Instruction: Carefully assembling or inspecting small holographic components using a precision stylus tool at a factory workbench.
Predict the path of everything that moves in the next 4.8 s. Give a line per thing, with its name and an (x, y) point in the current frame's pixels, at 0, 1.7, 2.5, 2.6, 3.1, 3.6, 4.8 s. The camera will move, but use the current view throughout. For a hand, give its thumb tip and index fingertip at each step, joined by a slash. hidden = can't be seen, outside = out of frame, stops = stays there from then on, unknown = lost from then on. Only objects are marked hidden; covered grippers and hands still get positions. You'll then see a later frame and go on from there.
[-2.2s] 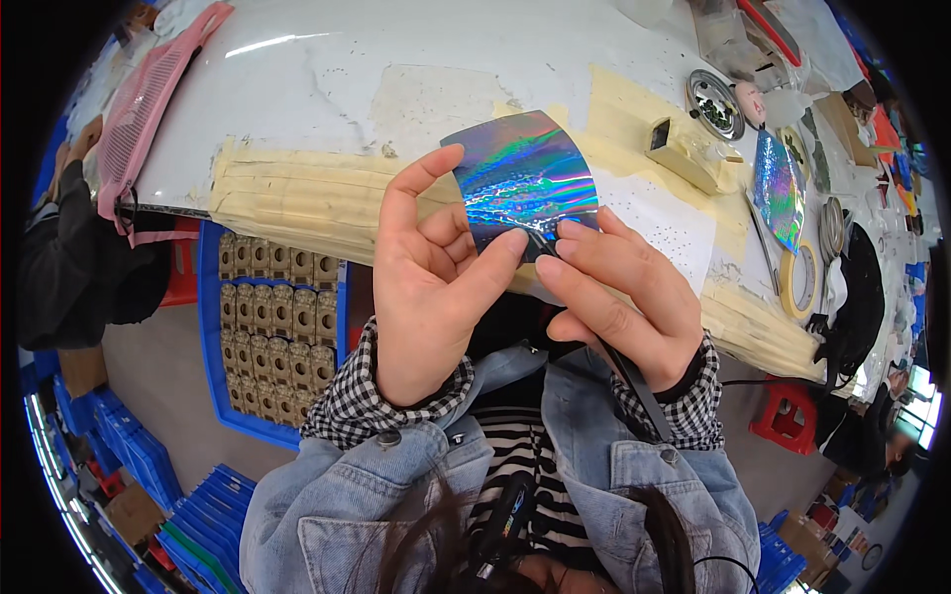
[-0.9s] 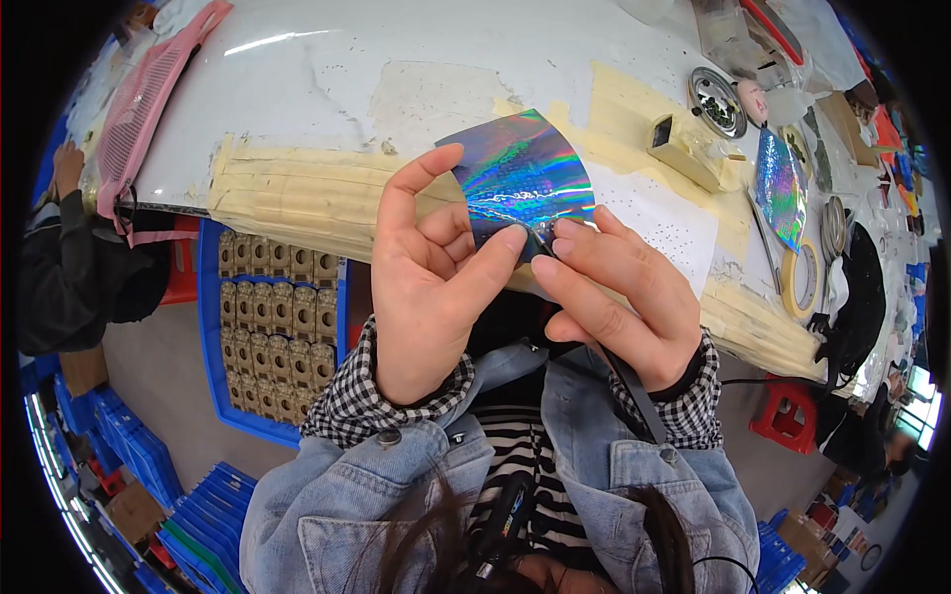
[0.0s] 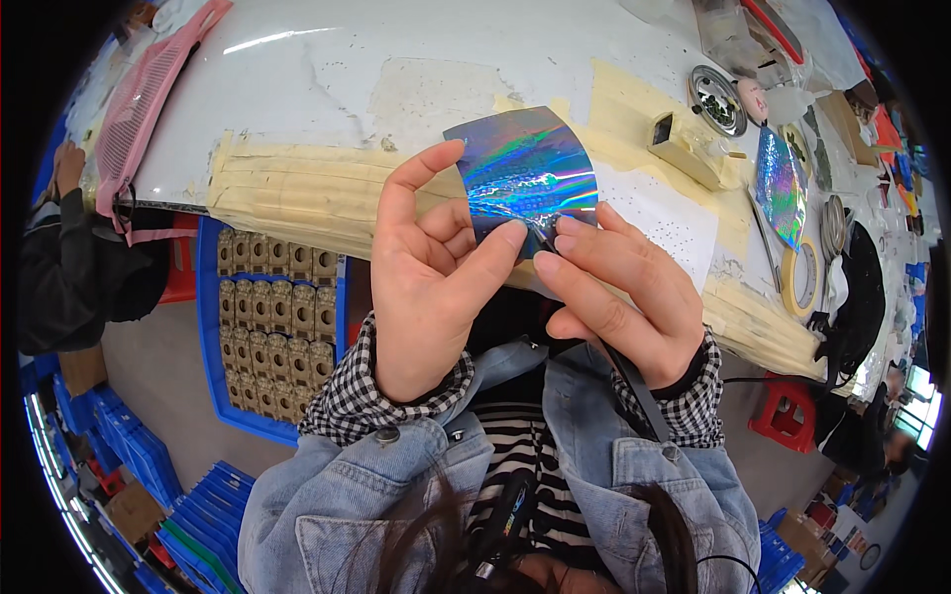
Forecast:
blue holographic film sheet: (528, 175) (524, 176) (502, 163) stops
black precision tweezers: (606, 339) hidden (626, 327) (624, 329) (673, 323) (819, 358) (795, 331)
left hand: (513, 230)/(455, 148) (513, 232)/(453, 148) (479, 210)/(420, 147) (478, 209)/(421, 145) (477, 207)/(424, 149) (472, 197)/(426, 142) (477, 206)/(428, 148)

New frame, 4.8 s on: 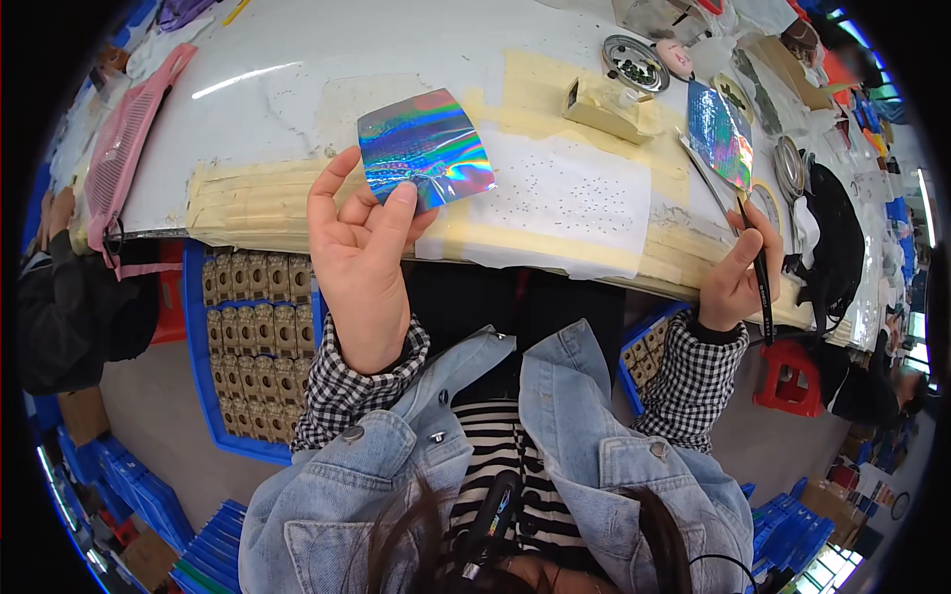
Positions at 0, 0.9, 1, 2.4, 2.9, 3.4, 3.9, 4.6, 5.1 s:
blue holographic film sheet: (423, 150) (460, 151) (460, 151) (482, 138) (481, 142) (479, 142) (482, 126) (471, 120) (471, 120)
black precision tweezers: (759, 267) (752, 270) (746, 276) (575, 267) (581, 268) (574, 272) (578, 273) (568, 277) (568, 278)
left hand: (403, 189)/(361, 150) (435, 190)/(416, 143) (438, 187)/(424, 144) (485, 191)/(426, 128) stops
right hand: (751, 226)/(749, 207) (749, 231)/(748, 212) (737, 238)/(737, 215) (515, 264)/(512, 209) (513, 262)/(511, 203) (512, 264)/(511, 208) (512, 261)/(509, 203) (505, 264)/(503, 208) (503, 267)/(503, 207)

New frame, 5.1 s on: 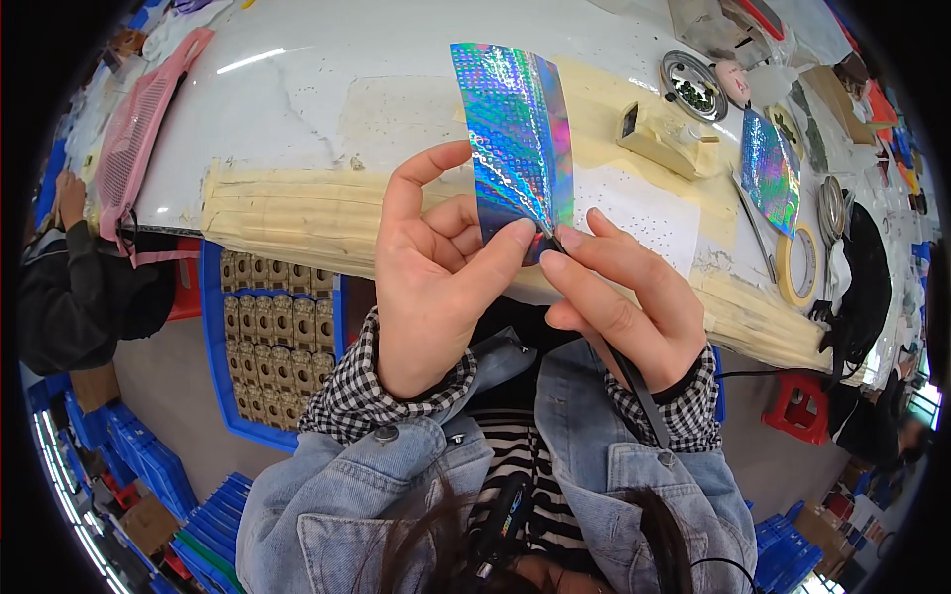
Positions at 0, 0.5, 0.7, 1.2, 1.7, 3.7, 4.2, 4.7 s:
blue holographic film sheet: (519, 146) (519, 144) (519, 143) (523, 177) (516, 161) hidden (521, 171) (517, 176)
black precision tweezers: (608, 339) (607, 339) (611, 339) (662, 326) (639, 326) (615, 325) stops
right hand: (541, 314)/(549, 257) (543, 313)/(550, 255) (544, 315)/(550, 260) (607, 298)/(615, 258) (602, 296)/(601, 257) (550, 305)/(555, 242) (549, 305)/(550, 238) (548, 303)/(549, 236)

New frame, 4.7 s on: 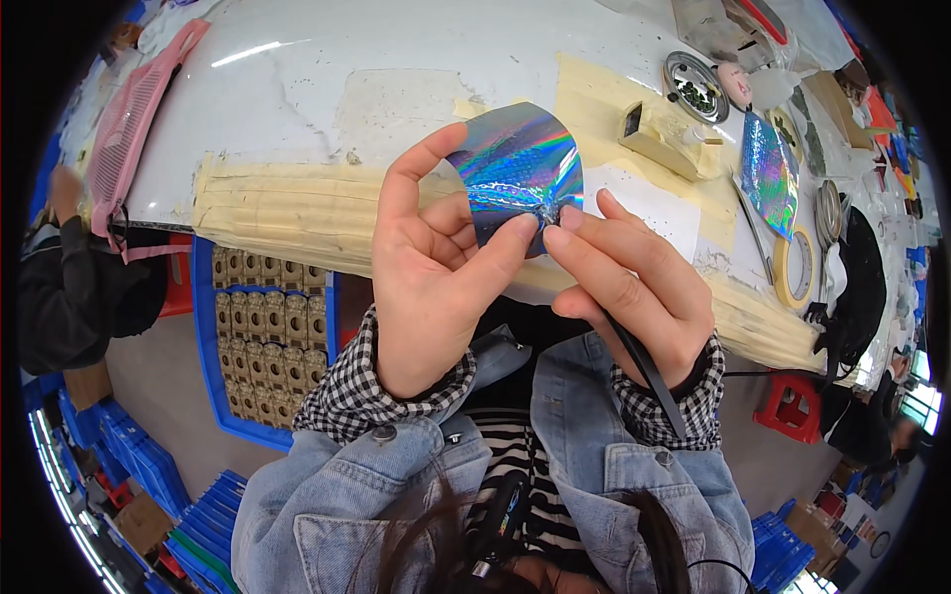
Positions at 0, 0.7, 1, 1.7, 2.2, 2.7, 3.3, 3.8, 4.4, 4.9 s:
black precision tweezers: (620, 327) (622, 329) (624, 329) (606, 337) (604, 337) (606, 337) (619, 331) (654, 296) (652, 303) (655, 295)
right hand: (550, 303)/(553, 236) (549, 311)/(555, 240) (549, 306)/(552, 238) (542, 312)/(550, 247) (540, 313)/(548, 247) (540, 313)/(548, 247) (550, 311)/(553, 245) (583, 290)/(580, 225) (576, 288)/(571, 226) (586, 281)/(576, 229)

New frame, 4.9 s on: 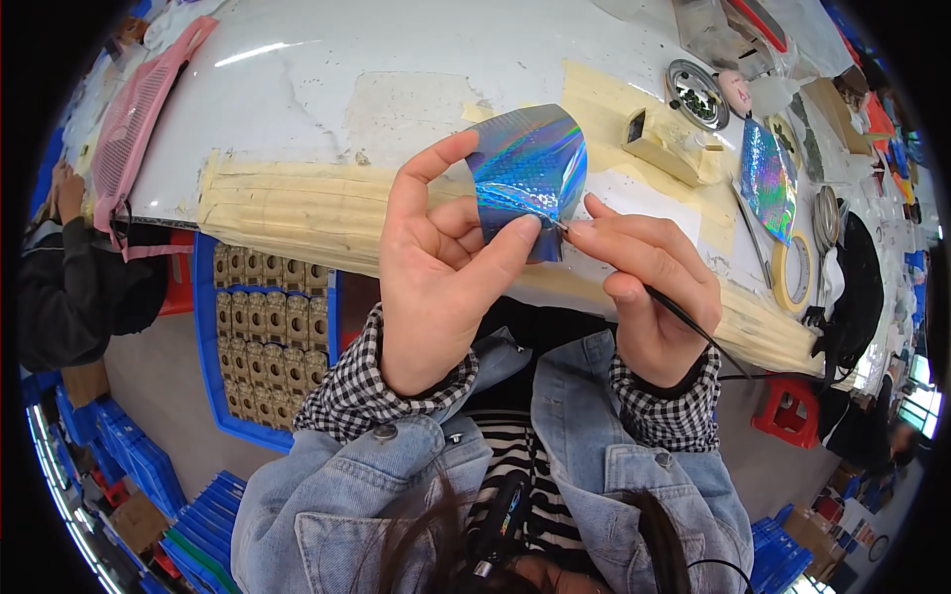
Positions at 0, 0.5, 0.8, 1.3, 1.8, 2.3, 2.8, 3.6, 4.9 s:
black precision tweezers: (658, 296) (678, 294) (686, 297) (655, 301) (696, 305) (633, 332) (627, 323) (639, 325) (632, 329)
left hand: (530, 225)/(469, 138) (526, 217)/(466, 136) (497, 203)/(447, 132) (496, 200)/(436, 132) (497, 205)/(445, 129) (521, 214)/(460, 135) (527, 219)/(467, 136) (531, 220)/(466, 137) (530, 221)/(469, 144)
right hand: (591, 282)/(582, 231) (620, 277)/(603, 231) (627, 270)/(632, 232) (609, 275)/(611, 233) (629, 290)/(647, 239) (566, 308)/(573, 252) (566, 305)/(571, 244) (569, 294)/(579, 239) (564, 290)/(572, 239)

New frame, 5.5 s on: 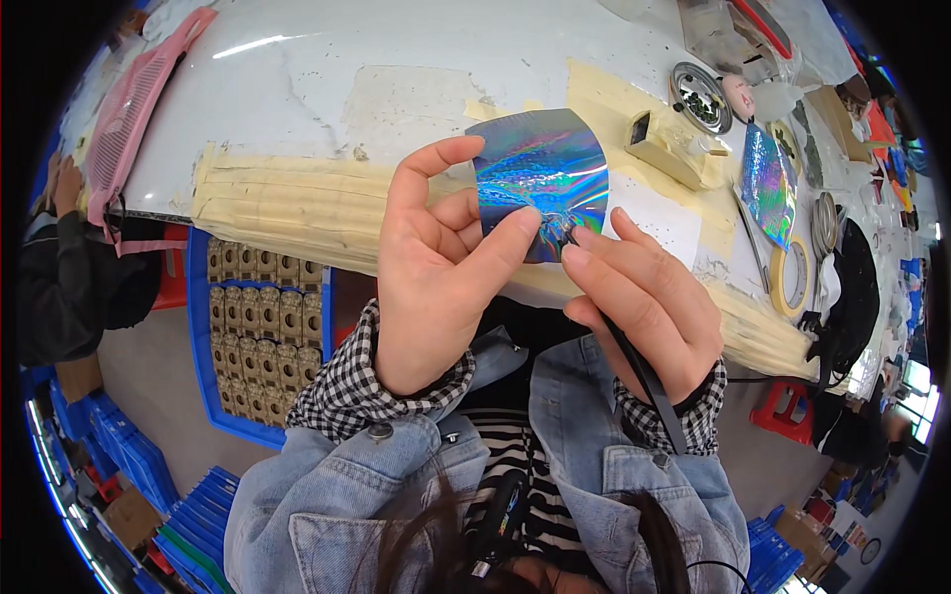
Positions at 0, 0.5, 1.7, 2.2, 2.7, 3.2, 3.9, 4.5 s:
blue holographic film sheet: (541, 180) (540, 179) (536, 175) (527, 162) stops
black precision tweezers: (626, 345) (613, 350) (639, 331) (673, 320) (637, 327) (679, 328) (653, 314) (696, 312)
left hand: (529, 216)/(473, 143) (527, 216)/(473, 146) (527, 219)/(473, 148) (492, 195)/(451, 134) (488, 193)/(449, 134) (493, 197)/(452, 131) (492, 199)/(455, 131) (509, 203)/(457, 133)
right hand: (562, 302)/(570, 251) (558, 297)/(567, 253) (571, 307)/(572, 256) (625, 286)/(632, 248) (605, 293)/(610, 266) (634, 285)/(642, 268) (631, 273)/(628, 262) (653, 274)/(658, 240)

